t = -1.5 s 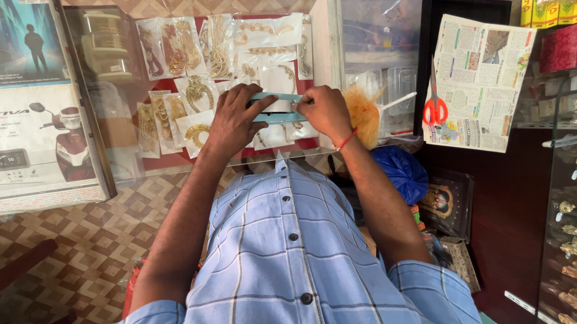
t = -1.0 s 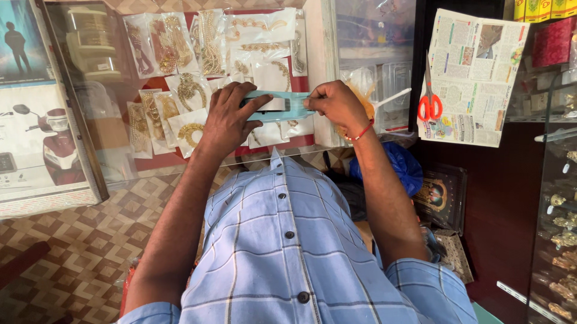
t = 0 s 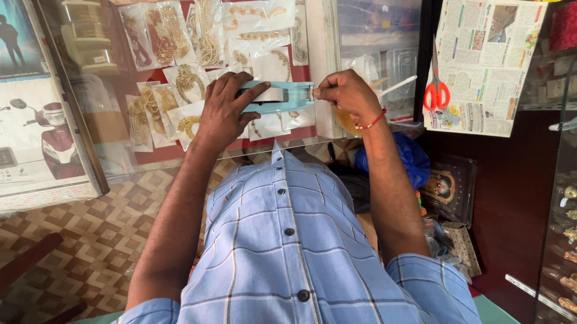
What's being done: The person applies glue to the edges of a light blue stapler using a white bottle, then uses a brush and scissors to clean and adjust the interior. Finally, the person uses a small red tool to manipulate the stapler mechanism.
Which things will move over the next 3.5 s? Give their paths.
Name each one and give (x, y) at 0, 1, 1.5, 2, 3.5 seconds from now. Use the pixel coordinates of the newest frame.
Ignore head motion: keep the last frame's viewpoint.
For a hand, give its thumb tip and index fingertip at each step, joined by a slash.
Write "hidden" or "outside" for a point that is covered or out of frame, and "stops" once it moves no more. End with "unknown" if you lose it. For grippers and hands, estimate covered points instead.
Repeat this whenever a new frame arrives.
light blue tape dispenser: (274, 95) (275, 96) (269, 96) (257, 99) (106, 107)
left hand: (258, 119)/(267, 84) (259, 118)/(259, 75) (251, 117)/(223, 64) (226, 114)/(212, 71) (70, 96)/(53, 66)
right hand: (314, 93)/(318, 97) (328, 82)/(329, 86) (320, 98)/(322, 77) (284, 125)/(293, 95) (160, 149)/(164, 132)

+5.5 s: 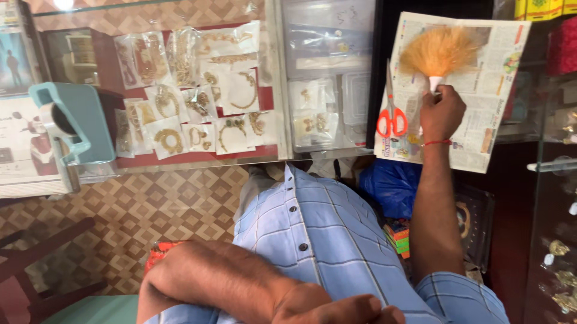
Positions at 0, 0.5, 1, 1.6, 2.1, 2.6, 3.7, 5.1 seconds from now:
orange feather duster with white handle: (438, 58) (506, 71) (521, 71) outside (197, 103) (64, 221) outside outside
folded newspaper: (455, 93) (455, 93) (445, 85) (430, 41) (160, 193) (92, 294) outside outside
right hand: (427, 92)/(434, 92) (485, 106)/(500, 102) (487, 108)/(511, 98) (491, 94)/(511, 84) (186, 171)/(195, 166) (83, 253)/(83, 254) outside outside

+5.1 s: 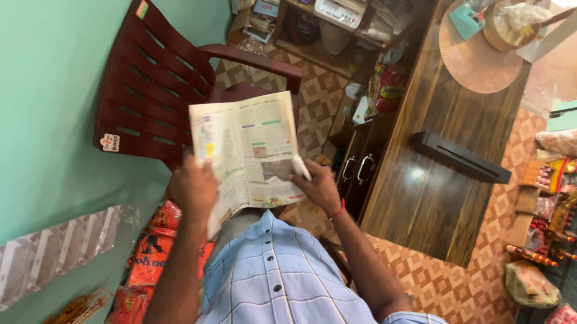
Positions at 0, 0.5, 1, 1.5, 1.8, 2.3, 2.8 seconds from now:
orange feather duster with white handle: (300, 169) (282, 158) (336, 60) (332, 14) (323, 49) (316, 120) (293, 185)
folded newspaper: (245, 155) (276, 103) (342, 29) hidden hidden hidden hidden
left hand: (212, 162)/(202, 163) (272, 126)/(275, 123) (284, 97)/(281, 105) (295, 86)/(284, 84) (284, 104)/(277, 101) (284, 74)/(251, 57) unknown
right hand: (289, 175)/(294, 169) (270, 135)/(277, 122) (341, 37)/(344, 35) outside (327, 25)/(327, 28) (298, 100)/(297, 103) (265, 173)/(263, 171)

